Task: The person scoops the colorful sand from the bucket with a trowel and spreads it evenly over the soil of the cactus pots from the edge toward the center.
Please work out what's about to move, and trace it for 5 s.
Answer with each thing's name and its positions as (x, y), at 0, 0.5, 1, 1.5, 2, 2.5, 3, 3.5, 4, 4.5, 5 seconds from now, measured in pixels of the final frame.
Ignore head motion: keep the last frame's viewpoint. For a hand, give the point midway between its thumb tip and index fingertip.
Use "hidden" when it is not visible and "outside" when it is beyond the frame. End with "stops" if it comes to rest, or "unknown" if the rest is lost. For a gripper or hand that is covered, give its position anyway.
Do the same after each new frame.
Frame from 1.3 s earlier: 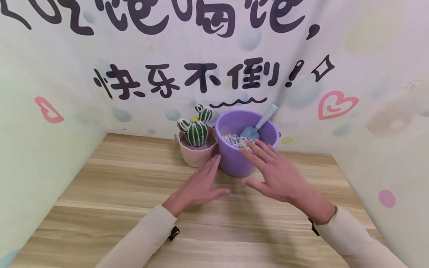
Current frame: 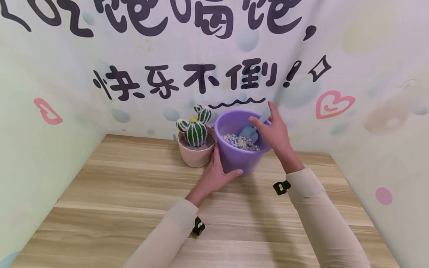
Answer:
right hand: (260, 108) (268, 106) (264, 107) (257, 111) (258, 114) (261, 115) (259, 114) (261, 114) (260, 115) (263, 114) (270, 110)

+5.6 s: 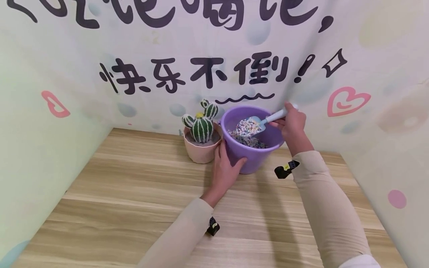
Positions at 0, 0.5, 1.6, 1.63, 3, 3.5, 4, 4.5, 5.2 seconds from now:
light blue trowel: (265, 121) (274, 124) (276, 136) (276, 136) (270, 155) (263, 160) (257, 161) stops
cactus in a pink pot: (202, 137) (202, 137) (202, 137) (202, 137) (201, 145) (200, 153) (203, 159) (206, 163) (207, 165)
left hand: (233, 147) (227, 146) (194, 139) (194, 139) (194, 145) (191, 153) (195, 160) (198, 164) (201, 168)
right hand: (286, 105) (296, 108) (304, 123) (304, 123) (300, 141) (291, 148) (284, 148) (282, 147) (280, 146)

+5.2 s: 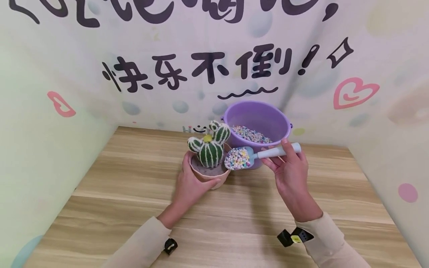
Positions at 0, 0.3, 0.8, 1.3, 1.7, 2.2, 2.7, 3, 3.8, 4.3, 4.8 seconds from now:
light blue trowel: (257, 156) (256, 155) (257, 154) (257, 153) (257, 152) (256, 152) (254, 152) (253, 151) (252, 147) (249, 144) (259, 133)
right hand: (283, 141) (282, 139) (283, 138) (281, 137) (280, 136) (279, 137) (277, 136) (275, 135) (271, 132) (261, 132) (276, 117)

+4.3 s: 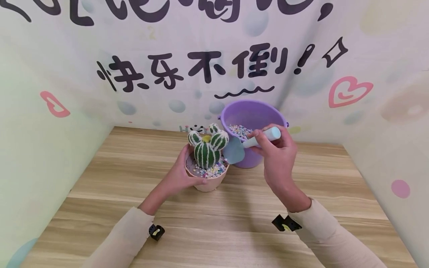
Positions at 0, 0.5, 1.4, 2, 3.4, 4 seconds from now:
light blue trowel: (247, 144) (256, 132) (275, 106) (263, 111) (253, 117) (255, 120)
right hand: (258, 131) (273, 116) (287, 86) (271, 94) (259, 100) (256, 102)

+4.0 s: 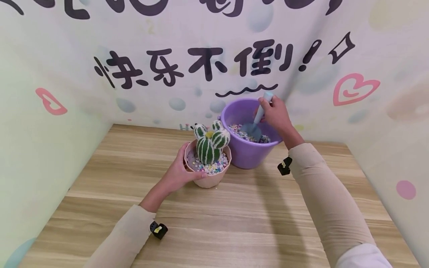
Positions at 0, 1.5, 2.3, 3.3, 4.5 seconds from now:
light blue trowel: (257, 120) (259, 118) (268, 108) (273, 128) (262, 150)
right hand: (259, 101) (269, 99) (287, 94) (301, 113) (288, 134)

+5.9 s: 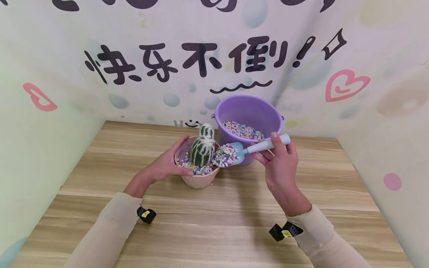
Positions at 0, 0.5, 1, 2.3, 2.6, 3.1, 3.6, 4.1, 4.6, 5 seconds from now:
light blue trowel: (247, 150) (246, 149) (244, 149) (240, 138) (245, 135) (277, 103) (270, 97) (255, 101) (251, 105) (249, 108)
right hand: (274, 134) (272, 131) (269, 131) (253, 128) (264, 120) (303, 80) (277, 79) (258, 85) (253, 90) (250, 93)

